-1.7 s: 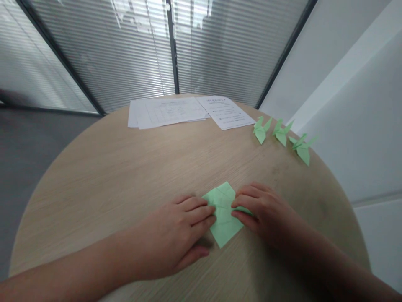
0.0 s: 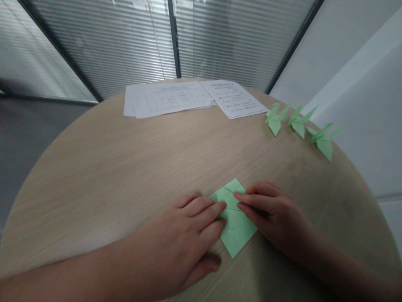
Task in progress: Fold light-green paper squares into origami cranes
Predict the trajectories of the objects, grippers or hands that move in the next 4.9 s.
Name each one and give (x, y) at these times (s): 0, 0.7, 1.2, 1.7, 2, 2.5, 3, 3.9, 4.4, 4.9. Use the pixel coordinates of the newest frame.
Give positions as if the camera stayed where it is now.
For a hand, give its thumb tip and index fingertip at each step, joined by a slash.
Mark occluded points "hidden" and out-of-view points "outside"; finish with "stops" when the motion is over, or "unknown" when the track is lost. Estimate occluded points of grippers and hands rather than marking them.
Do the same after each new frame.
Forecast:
partly folded light-green origami paper: (235, 215) (235, 215) (235, 215) (235, 216) (237, 216) (219, 204) (220, 200) (219, 196) (206, 158) (199, 159)
left hand: (224, 263)/(227, 231) (222, 262)/(230, 233) (220, 263)/(228, 231) (216, 259)/(227, 231) (219, 256)/(226, 229) (206, 195)/(206, 192) (213, 213)/(206, 200) (210, 190)/(199, 179) (201, 155)/(196, 147) (194, 150)/(192, 148)
right hand: (242, 202)/(231, 200) (241, 202)/(225, 196) (246, 206)/(231, 205) (263, 218)/(259, 229) (268, 201)/(269, 216) (232, 206)/(225, 197) (224, 199)/(223, 195) (222, 199)/(220, 178) (209, 157)/(213, 144) (212, 159)/(213, 155)

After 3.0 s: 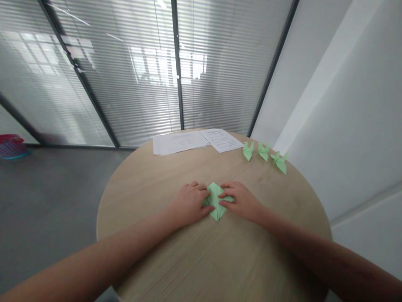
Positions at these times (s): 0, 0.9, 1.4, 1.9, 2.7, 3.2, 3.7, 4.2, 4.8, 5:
partly folded light-green origami paper: (217, 201) (216, 197) (206, 177) (202, 178) (213, 168) stops
left hand: (213, 208)/(208, 202) (209, 189)/(203, 188) (203, 175)/(200, 170) (199, 171)/(197, 170) (212, 158)/(213, 161) (209, 158)/(210, 160) (214, 163)/(212, 158) (210, 158)/(213, 157) (214, 161)/(212, 168) (213, 160)/(212, 167)
right hand: (220, 201)/(219, 199) (218, 201)/(216, 187) (209, 176)/(211, 168) (211, 178)/(211, 175) (215, 159)/(214, 161) (219, 161)/(214, 163) (218, 160)/(213, 159) (220, 162)/(216, 166) (213, 162)/(216, 168) (214, 160)/(216, 168)

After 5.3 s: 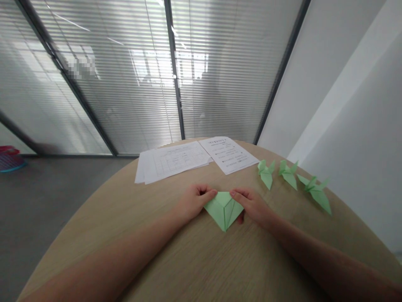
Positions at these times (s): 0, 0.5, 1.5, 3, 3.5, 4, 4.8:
partly folded light-green origami paper: (224, 209) (224, 206) (222, 210) (220, 205) (221, 204) (221, 201) (224, 202)
left hand: (218, 192)/(213, 201) (216, 190)/(211, 198) (218, 194)/(214, 199) (217, 192)/(217, 189) (213, 190)/(208, 189) (218, 195)/(217, 187) (214, 202)/(220, 187)
right hand: (227, 194)/(227, 205) (231, 191)/(227, 199) (227, 197)/(227, 207) (227, 191)/(224, 201) (228, 191)/(227, 188) (228, 190)/(230, 189) (230, 190)/(225, 186)

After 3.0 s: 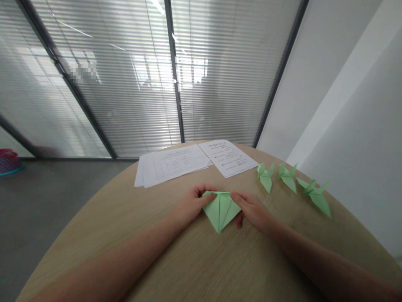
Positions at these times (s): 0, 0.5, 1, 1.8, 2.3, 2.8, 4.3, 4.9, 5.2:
partly folded light-green origami paper: (220, 209) (221, 208) (222, 205) (224, 206) (224, 203) (223, 204) (221, 199) (222, 201) (219, 206)
left hand: (217, 196)/(217, 193) (213, 193)/(208, 193) (218, 199)/(217, 190) (214, 206)/(220, 190) (220, 211)/(223, 186) (219, 205)/(220, 188) (209, 200)/(215, 182) (215, 192)/(216, 186) (214, 191)/(215, 192)
right hand: (227, 195)/(224, 205) (228, 195)/(227, 192) (229, 194)/(230, 193) (230, 193)/(225, 190) (227, 202)/(227, 189) (225, 203)/(226, 190) (232, 199)/(226, 184) (230, 192)/(228, 189) (225, 197)/(231, 199)

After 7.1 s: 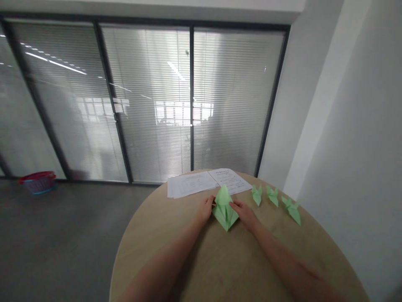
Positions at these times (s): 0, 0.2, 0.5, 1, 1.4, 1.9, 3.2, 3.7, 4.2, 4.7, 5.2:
partly folded light-green origami paper: (225, 209) (225, 217) (226, 222) (224, 227) (221, 236) (224, 244) (225, 243) (231, 249) stops
left hand: (214, 194)/(218, 202) (214, 202)/(218, 211) (219, 214)/(221, 214) (222, 216)/(220, 216) (219, 212)/(218, 219) (215, 206)/(216, 212) (210, 225)/(210, 229) (219, 245)/(225, 250) (223, 248)/(226, 253) (220, 251)/(220, 258) (221, 257)/(222, 260)

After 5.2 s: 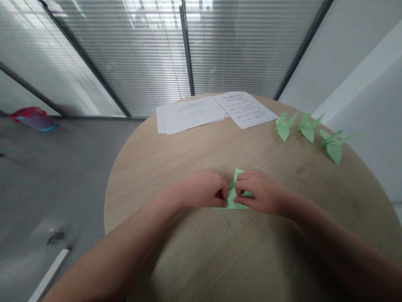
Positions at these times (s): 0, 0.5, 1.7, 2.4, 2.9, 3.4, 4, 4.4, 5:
partly folded light-green origami paper: (233, 194) (233, 195) (232, 195) (232, 195) (232, 194) (231, 195) (232, 194) (232, 194) (244, 190)
left hand: (222, 203)/(224, 205) (222, 206)/(223, 207) (208, 207)/(224, 207) (222, 208)/(224, 205) (216, 208)/(224, 205) (214, 202)/(224, 205) (216, 207)/(224, 205) (214, 210)/(226, 205) (229, 200)/(229, 202)
right hand: (234, 199)/(241, 200) (235, 199)/(241, 200) (236, 199)/(241, 200) (235, 199)/(241, 199) (235, 199)/(241, 199) (235, 199)/(240, 199) (235, 199)/(240, 199) (234, 199)/(239, 198) (249, 188)/(251, 184)

